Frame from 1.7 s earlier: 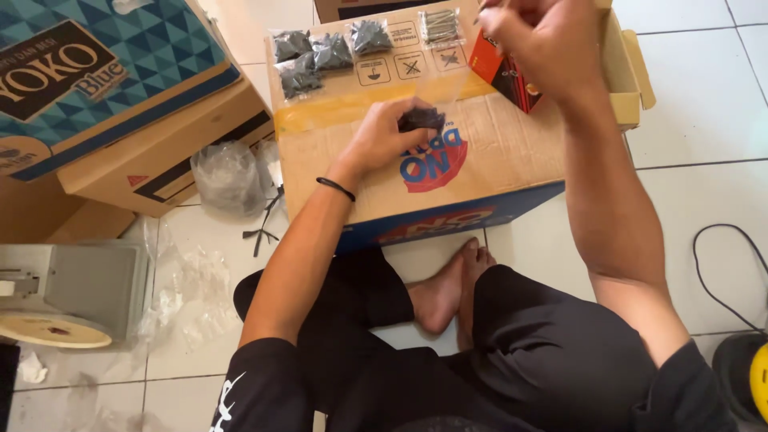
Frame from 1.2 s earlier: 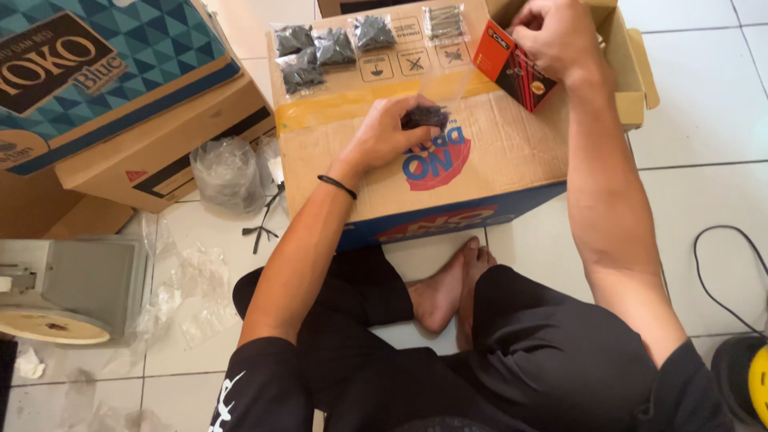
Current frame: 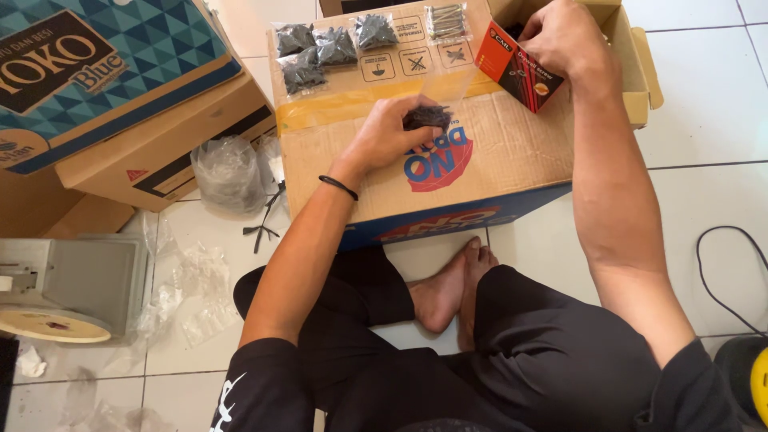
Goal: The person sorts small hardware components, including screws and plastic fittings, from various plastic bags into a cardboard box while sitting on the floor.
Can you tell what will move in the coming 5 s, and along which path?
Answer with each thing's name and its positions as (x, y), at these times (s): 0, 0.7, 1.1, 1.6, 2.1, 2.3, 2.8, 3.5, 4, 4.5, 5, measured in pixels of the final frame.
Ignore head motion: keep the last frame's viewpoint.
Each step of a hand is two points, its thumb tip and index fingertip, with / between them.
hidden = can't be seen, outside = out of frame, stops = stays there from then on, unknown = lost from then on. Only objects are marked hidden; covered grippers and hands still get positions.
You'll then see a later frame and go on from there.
small clear plastic bag of black screws: (428, 116) (428, 115) (429, 117) (430, 115) (429, 122) (437, 127) (449, 125) stops
black screw: hidden (499, 2) (461, 50) hidden hidden hidden hidden hidden hidden hidden hidden
left hand: (437, 131)/(440, 115) (437, 131)/(441, 116) (435, 134)/(440, 117) (446, 131)/(446, 120) (451, 138)/(452, 119) (453, 144)/(447, 120) (456, 148)/(442, 119) (445, 142)/(446, 123) (438, 131)/(444, 116) (440, 131)/(444, 123) (448, 139)/(445, 121)
right hand: (520, 54)/(519, 51) (506, 4)/(528, 26) (468, 51)/(469, 43) (440, 100)/(449, 94) (435, 133)/(465, 10) (436, 151)/(433, 94) (447, 142)/(452, 128) (453, 140)/(451, 112) stops

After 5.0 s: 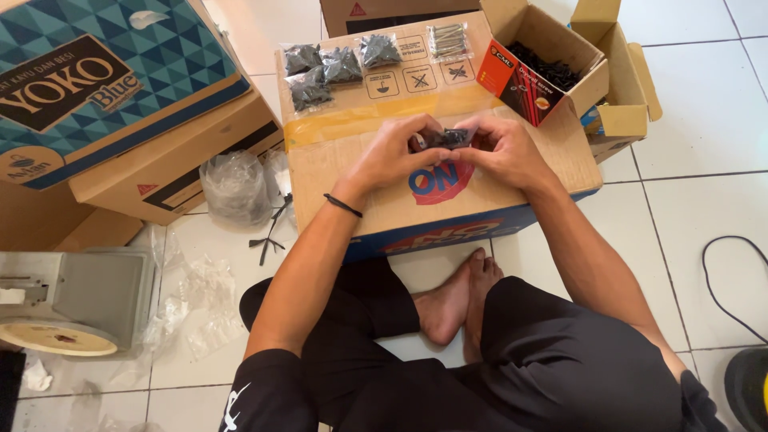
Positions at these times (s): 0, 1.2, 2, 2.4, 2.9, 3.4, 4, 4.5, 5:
black screw: hidden hidden hidden hidden hidden hidden (533, 49) (470, 103) (453, 109)
left hand: (448, 155)/(445, 137) (445, 157)/(443, 139) (448, 168)/(449, 132) (452, 168)/(454, 141) (454, 164)/(455, 146) (456, 175)/(457, 143) (456, 181)/(461, 136) (456, 180)/(457, 127) (453, 178)/(454, 124)
right hand: (449, 155)/(449, 133) (450, 152)/(451, 138) (533, 73)/(534, 50) (539, 69)/(523, 50) (528, 79)/(524, 52) (530, 74)/(529, 56) (538, 56)/(537, 44) (474, 102)/(467, 88) (461, 110)/(451, 105)

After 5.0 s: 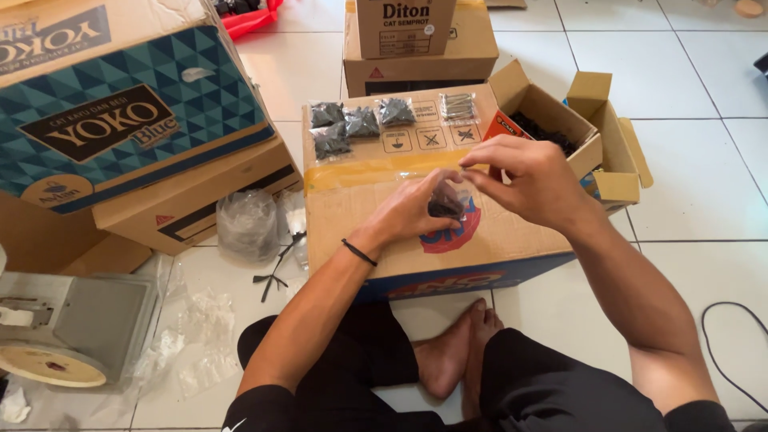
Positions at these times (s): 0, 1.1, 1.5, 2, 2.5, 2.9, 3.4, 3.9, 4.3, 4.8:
black screw: hidden hidden hidden hidden hidden hidden hidden (536, 108) (471, 176) hidden
left hand: (458, 230)/(460, 182) (461, 226)/(456, 211) (462, 226)/(458, 211) (464, 226)/(459, 211) (465, 225)/(460, 211) (465, 226)/(458, 210) (464, 227)/(458, 210) (461, 228)/(463, 216) (460, 221)/(463, 211) (460, 226)/(460, 203)
right hand: (468, 172)/(460, 167) (529, 133)/(534, 114) (530, 142)/(530, 128) (532, 144)/(531, 129) (539, 140)/(531, 132) (540, 140)/(534, 135) (537, 132)/(532, 130) (551, 105)/(553, 102) (476, 173)/(480, 169) (460, 196)/(460, 183)

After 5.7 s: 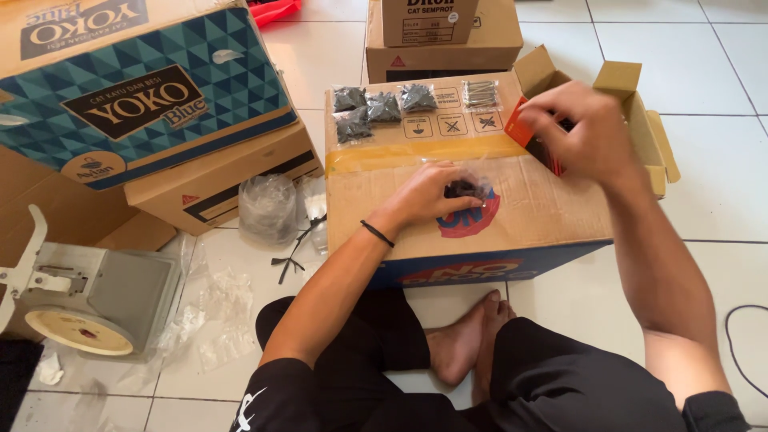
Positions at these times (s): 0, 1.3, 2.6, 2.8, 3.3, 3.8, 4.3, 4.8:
right hand: (524, 114)/(523, 112) (542, 125)/(551, 122) (486, 174)/(480, 171) (481, 186)/(478, 176) (504, 138)/(497, 127) (545, 106)/(551, 104) (536, 118)/(549, 115) (547, 122)/(544, 121)

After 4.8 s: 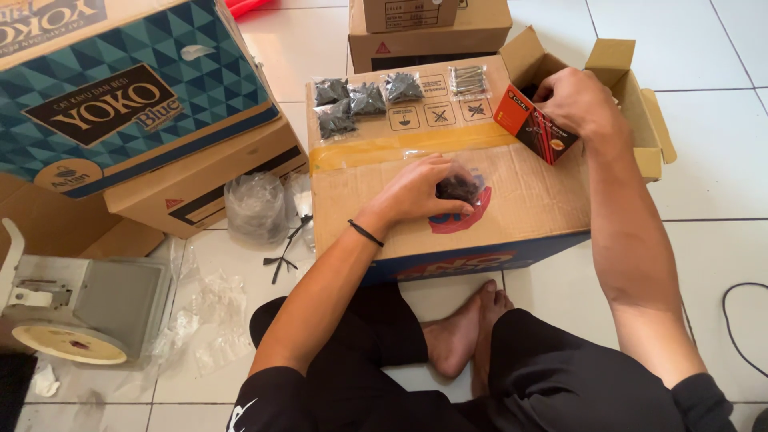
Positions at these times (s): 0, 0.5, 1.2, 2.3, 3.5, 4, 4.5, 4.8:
black screw: hidden (539, 86) (463, 163) hidden hidden hidden hidden hidden
left hand: (472, 212)/(473, 185) (471, 206)/(470, 184) (464, 200)/(464, 173) (467, 193)/(461, 170) (456, 192)/(460, 165) stops
right hand: (535, 108)/(532, 107) (541, 93)/(543, 84) (470, 166)/(456, 155) (471, 193)/(476, 131) (470, 192)/(473, 165) (471, 190)/(473, 161) (472, 189)/(476, 166) (470, 195)/(471, 163)

